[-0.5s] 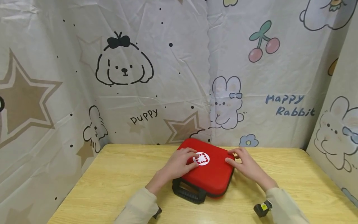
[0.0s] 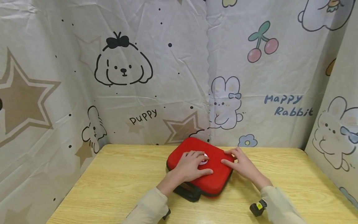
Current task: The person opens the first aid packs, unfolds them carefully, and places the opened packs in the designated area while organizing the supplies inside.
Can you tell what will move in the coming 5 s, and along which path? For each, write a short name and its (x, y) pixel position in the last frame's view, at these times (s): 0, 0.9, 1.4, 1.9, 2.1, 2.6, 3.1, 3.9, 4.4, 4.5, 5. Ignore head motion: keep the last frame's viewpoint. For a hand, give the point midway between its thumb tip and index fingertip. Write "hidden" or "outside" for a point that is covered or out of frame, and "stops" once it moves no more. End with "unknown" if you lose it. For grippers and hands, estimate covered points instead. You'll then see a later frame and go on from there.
right hand: (221, 156) (225, 159) (226, 163) (227, 164) (229, 165) (229, 166) (231, 170) (226, 183) (222, 187) stops

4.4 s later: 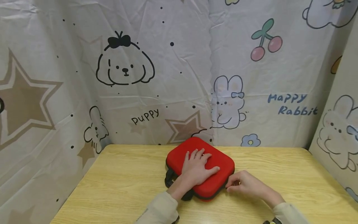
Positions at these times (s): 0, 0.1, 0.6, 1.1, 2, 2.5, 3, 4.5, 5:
red first aid case: (200, 168) (200, 168) (200, 168) (202, 169) (205, 167) (206, 166) (206, 166) (209, 168) (209, 168)
left hand: (213, 160) (213, 159) (212, 161) (209, 169) (212, 169) (214, 168) (215, 166) (205, 175) (203, 179)
right hand: (225, 188) (225, 188) (225, 188) (234, 179) (237, 179) (238, 184) (235, 185) (238, 180) (239, 182)

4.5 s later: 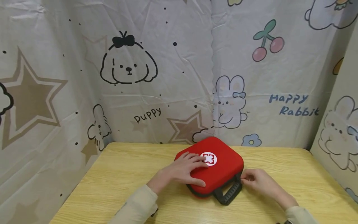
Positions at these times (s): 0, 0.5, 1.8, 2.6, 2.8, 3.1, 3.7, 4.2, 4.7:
left hand: (206, 173) (204, 177) (214, 175) (217, 175) (217, 175) (218, 175) (212, 174) stops
right hand: (239, 179) (239, 181) (232, 195) (229, 198) (228, 199) (228, 199) (234, 195) (238, 193) (239, 195)

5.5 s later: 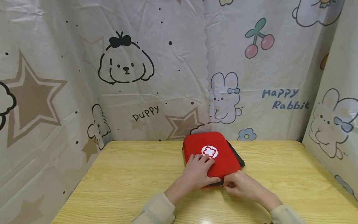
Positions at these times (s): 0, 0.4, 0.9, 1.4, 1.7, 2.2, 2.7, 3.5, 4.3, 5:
left hand: (215, 168) (209, 170) (204, 168) (207, 167) (210, 167) stops
right hand: (225, 187) (230, 186) (234, 184) (232, 186) (229, 189) (225, 190) (219, 190) (214, 185) (228, 155) (228, 156)

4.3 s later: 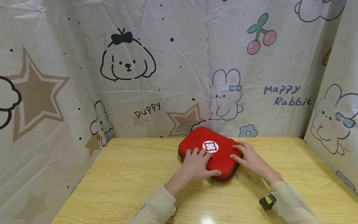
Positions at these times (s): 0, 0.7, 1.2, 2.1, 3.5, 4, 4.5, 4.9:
left hand: (215, 163) (213, 163) (208, 162) (197, 159) (234, 167) (241, 169) stops
right hand: (229, 151) (230, 153) (230, 157) (231, 164) (243, 164) (244, 167) stops

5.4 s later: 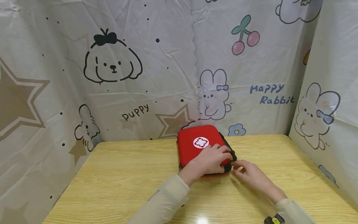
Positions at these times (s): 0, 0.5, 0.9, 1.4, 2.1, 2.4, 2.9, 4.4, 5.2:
red first aid case: (204, 151) (203, 150) (201, 148) (199, 148) (195, 150) (194, 151) (192, 153) (193, 157) (196, 159)
left hand: (226, 162) (222, 155) (215, 149) (198, 142) (182, 140) (176, 140) (160, 143) (146, 168) (147, 174)
right hand: (229, 166) (224, 165) (222, 162) (221, 161) (222, 162) (224, 162) (228, 163) (237, 165) (241, 164)

